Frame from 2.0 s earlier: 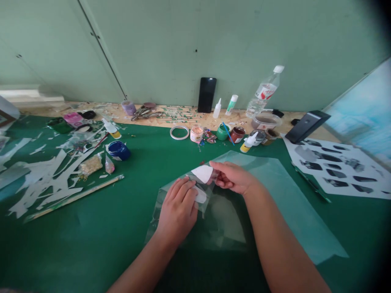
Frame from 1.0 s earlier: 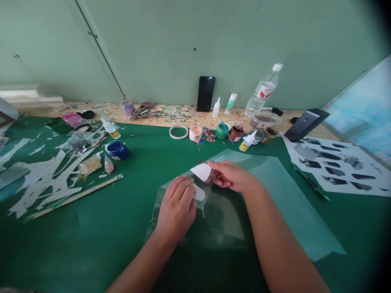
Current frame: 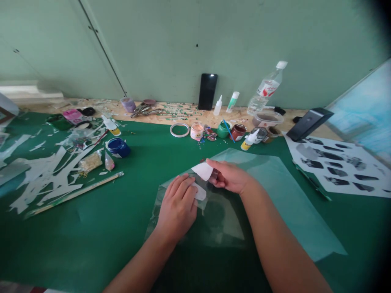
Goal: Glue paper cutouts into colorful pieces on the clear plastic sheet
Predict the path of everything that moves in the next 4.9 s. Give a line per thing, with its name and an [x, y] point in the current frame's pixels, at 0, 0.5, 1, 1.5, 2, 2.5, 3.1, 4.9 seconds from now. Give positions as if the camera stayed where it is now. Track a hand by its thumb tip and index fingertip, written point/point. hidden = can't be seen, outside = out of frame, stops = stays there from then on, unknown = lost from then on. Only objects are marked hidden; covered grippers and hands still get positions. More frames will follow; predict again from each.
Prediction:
clear plastic sheet with two colorful cutouts: [199, 212] [201, 213] [202, 214] [201, 210] [201, 199] [200, 198] [202, 204] [202, 204]
left hand: [190, 196]/[199, 193] [196, 198]/[203, 199] [196, 198]/[202, 199] [192, 195]/[199, 191] [182, 185]/[183, 173] [201, 178]/[194, 161] [186, 169]/[186, 156] unknown
right hand: [205, 160]/[206, 170] [208, 158]/[203, 163] [208, 159]/[204, 163] [212, 156]/[209, 163] [211, 156]/[209, 159] [209, 155]/[207, 159] [211, 153]/[210, 156] [205, 164]/[196, 162]

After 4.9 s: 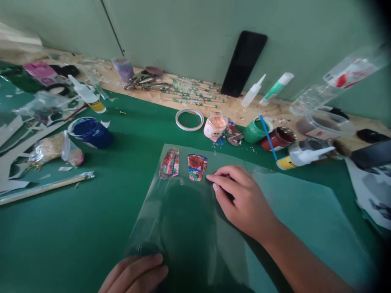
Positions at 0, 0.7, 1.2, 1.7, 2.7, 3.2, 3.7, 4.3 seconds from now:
right hand: [219, 185]/[205, 179] [216, 190]/[202, 187] [218, 189]/[211, 195] [215, 198]/[203, 194] [211, 199]/[199, 194] [216, 197]/[212, 203] [219, 196]/[221, 206] [210, 205]/[203, 206]

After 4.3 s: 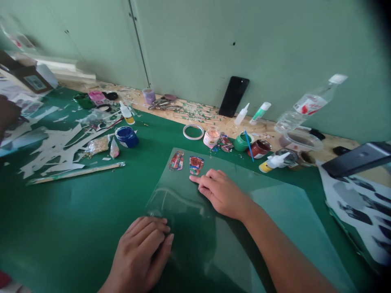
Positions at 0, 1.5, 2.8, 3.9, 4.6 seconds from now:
right hand: [204, 187]/[199, 189] [206, 185]/[201, 187] [203, 184]/[193, 178] [209, 182]/[200, 182] [208, 182]/[202, 184]

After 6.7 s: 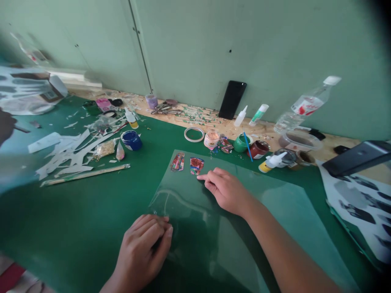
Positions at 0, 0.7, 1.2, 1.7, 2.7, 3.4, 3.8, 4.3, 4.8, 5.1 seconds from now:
left hand: [169, 229]/[169, 242] [169, 230]/[169, 243] [169, 231]/[169, 244] [169, 231]/[168, 244] [221, 222]/[220, 194] [210, 195]/[198, 177] [189, 185]/[172, 172] [196, 188]/[192, 181] [176, 188]/[164, 174] [190, 200]/[185, 178]
right hand: [208, 182]/[200, 182] [209, 182]/[205, 187] [207, 185]/[204, 189] [205, 186]/[195, 179] [227, 163]/[225, 164] [224, 164]/[222, 164] stops

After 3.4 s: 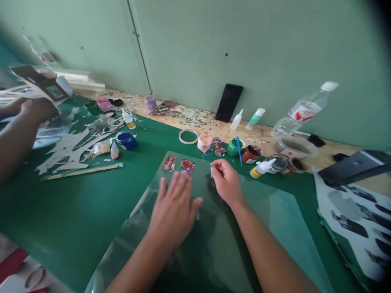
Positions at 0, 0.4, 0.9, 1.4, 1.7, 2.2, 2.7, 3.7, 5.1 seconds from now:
tapered colorful paper cutout with white back: hidden hidden hidden hidden hidden hidden hidden [219, 145] [180, 195]
left hand: [195, 198]/[187, 179] [176, 186]/[162, 173] [183, 191]/[181, 183] [163, 189]/[155, 175] [176, 202]/[174, 179] [124, 212]/[129, 211] [130, 210]/[130, 207] [212, 153]/[211, 155] [168, 196]/[167, 190]
right hand: [213, 168]/[212, 168] [212, 168]/[212, 168] [212, 168]/[211, 168] [212, 168]/[211, 169] [211, 169]/[210, 169] [208, 169]/[211, 172] [208, 167]/[207, 171] [227, 159]/[225, 172] [219, 166]/[221, 166]

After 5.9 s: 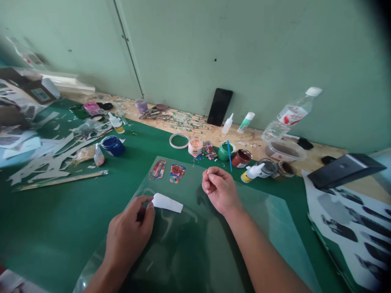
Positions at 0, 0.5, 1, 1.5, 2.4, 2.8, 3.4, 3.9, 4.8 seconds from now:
tapered colorful paper cutout with white back: [168, 203] [168, 203] [195, 187] [197, 192] [199, 192] [196, 189] [192, 186] [192, 183] [195, 186]
left hand: [151, 205]/[152, 202] [151, 205]/[153, 200] [190, 180]/[194, 176] [187, 180]/[192, 185] [189, 178]/[193, 178] [187, 181]/[191, 180] [182, 182]/[183, 188] [183, 182]/[184, 188] [190, 183]/[193, 180]
right hand: [208, 175]/[209, 175] [203, 177]/[200, 173] [197, 182]/[195, 175] [193, 185]/[190, 178] [198, 182]/[195, 176] [194, 182]/[189, 179] [192, 185]/[183, 182] [193, 182]/[184, 180] [197, 183]/[194, 178]

